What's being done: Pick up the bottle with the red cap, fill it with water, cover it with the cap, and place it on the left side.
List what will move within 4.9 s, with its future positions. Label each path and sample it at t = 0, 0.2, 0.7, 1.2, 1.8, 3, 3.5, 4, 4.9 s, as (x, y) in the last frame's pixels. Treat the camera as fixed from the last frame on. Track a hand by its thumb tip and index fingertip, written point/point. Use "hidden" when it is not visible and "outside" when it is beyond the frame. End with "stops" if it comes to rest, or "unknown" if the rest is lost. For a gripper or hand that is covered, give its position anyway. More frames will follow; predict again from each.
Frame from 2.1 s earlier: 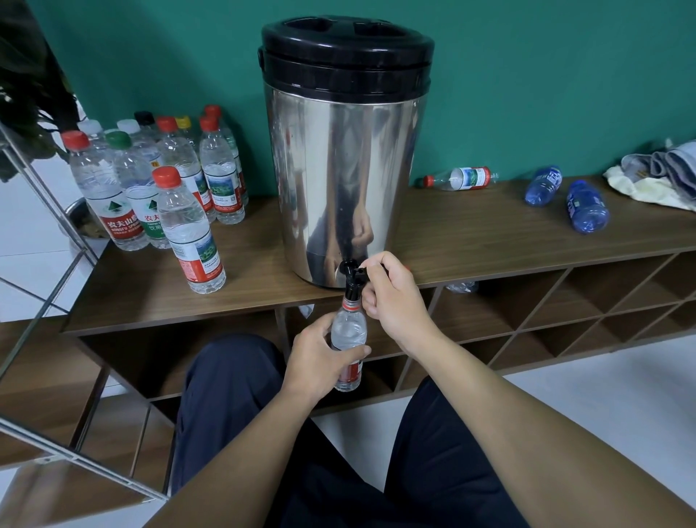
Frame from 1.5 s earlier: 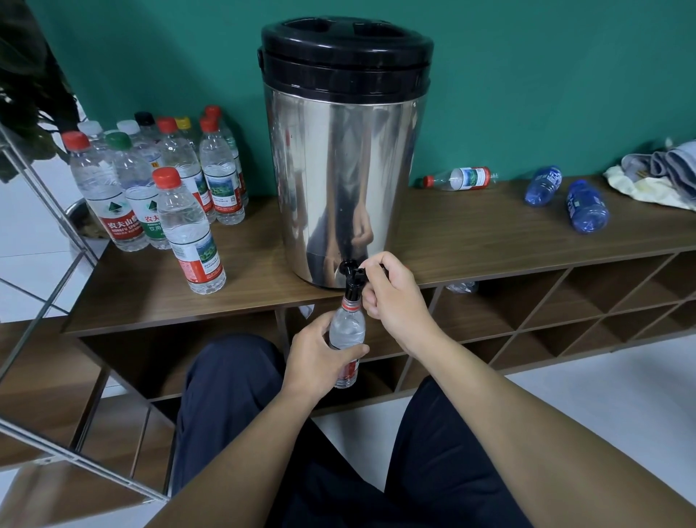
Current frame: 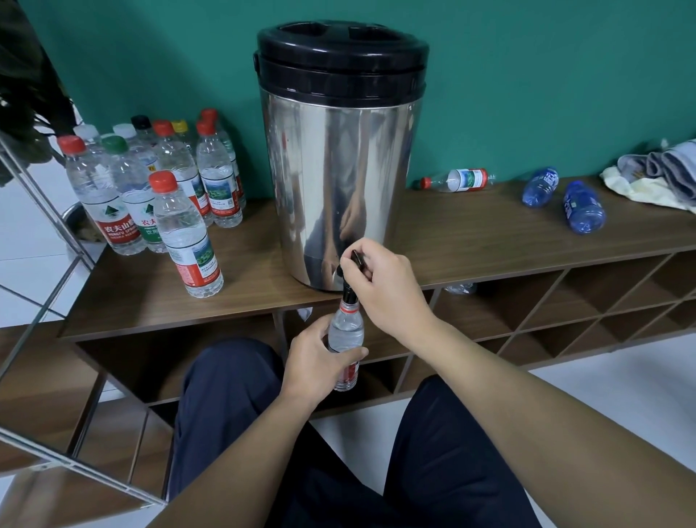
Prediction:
clear plastic bottle with red label: (346, 344) (346, 346) (357, 344) (362, 349) (360, 353) (242, 279) (229, 252) (226, 250) (223, 214)
red bottle cap: hidden hidden (400, 273) (392, 289) (372, 304) (239, 221) (213, 196) (226, 195) (221, 166)
clear plastic bottle with red label: (186, 236) (186, 236) (186, 236) (186, 236) (186, 236) (186, 236) (186, 236) (186, 236) (179, 209)
left hand: (368, 351)/(350, 317) (370, 354)/(352, 323) (377, 357)/(361, 325) (382, 362)/(368, 329) (382, 367)/(369, 322) (272, 286)/(250, 247) (254, 255)/(230, 222) (252, 274)/(236, 255) (200, 238)/(189, 230)
right hand: (346, 261)/(346, 264) (377, 254)/(366, 271) (403, 280)/(403, 262) (393, 293)/(392, 291) (380, 304)/(358, 292) (205, 232)/(252, 226) (201, 202)/(224, 209) (195, 233)/(233, 215) (215, 244)/(236, 230)

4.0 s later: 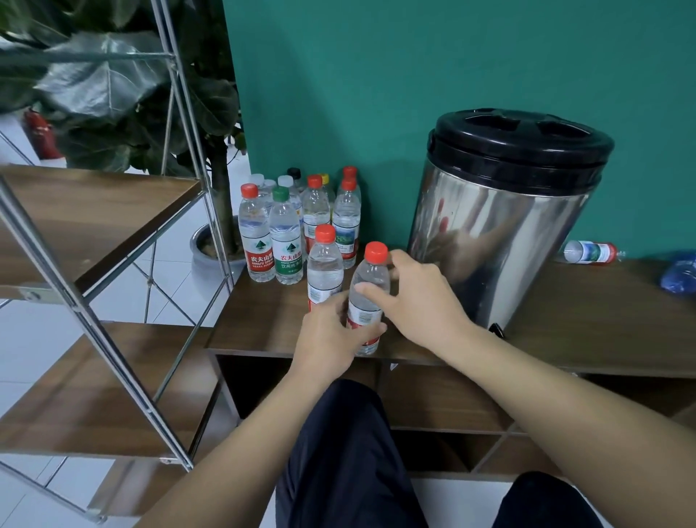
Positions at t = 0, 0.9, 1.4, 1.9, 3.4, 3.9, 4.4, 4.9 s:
clear plastic bottle with red label: (368, 300) (352, 260) (346, 242) stops
red bottle cap: (376, 251) (358, 219) (353, 203) (351, 198) stops
clear plastic bottle with red label: (325, 272) (320, 253) (317, 238) stops
clear plastic bottle with red label: (587, 253) (587, 253) (587, 253) (587, 253) (587, 253) (585, 249) (618, 247) outside
red bottle cap: (542, 250) (542, 250) (542, 250) (542, 250) (542, 250) (535, 248) (576, 202) outside
left hand: (384, 326)/(369, 305) (331, 281)/(321, 271) (316, 266)/(310, 271) (336, 274)/(335, 281) (558, 267)/(531, 253) (558, 258)/(531, 239) (625, 223)/(575, 194) outside
right hand: (354, 285)/(380, 270) (341, 287)/(360, 277) (338, 266)/(357, 261) (349, 272)/(358, 263) (622, 277)/(629, 267) (600, 262)/(624, 253) (650, 276)/(645, 272) outside

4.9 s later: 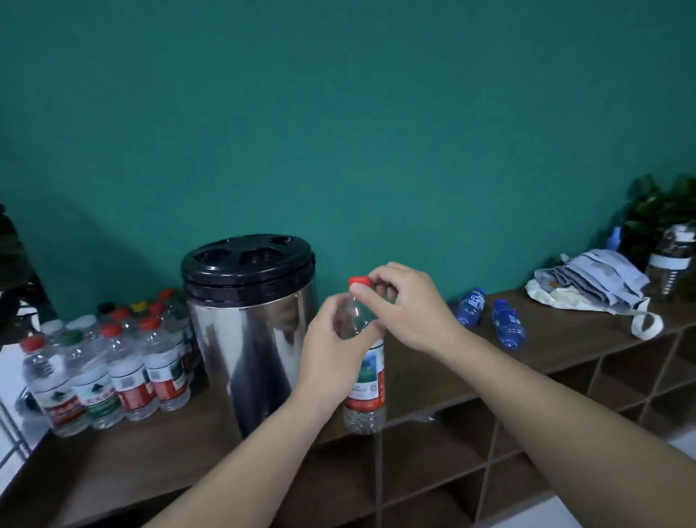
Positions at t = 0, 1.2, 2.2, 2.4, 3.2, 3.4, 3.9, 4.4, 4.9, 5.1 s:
clear plastic bottle with red label: (364, 361) (233, 460) outside outside (264, 522) stops
red bottle cap: (360, 283) (266, 353) (337, 417) hidden hidden hidden (326, 426) stops
black dispenser tap lever: (266, 430) (266, 430) (266, 430) (266, 430) (275, 432) (276, 441) stops
left hand: (381, 319)/(365, 299) (266, 458)/(280, 420) outside/(281, 515) outside/(274, 503) outside/(277, 487) outside/(276, 483) outside/(278, 474) stops
right hand: (354, 284)/(370, 296) (278, 350)/(253, 339) (338, 417)/(340, 399) (303, 403)/(304, 407) (287, 411)/(269, 428) (286, 422)/(278, 439) stops

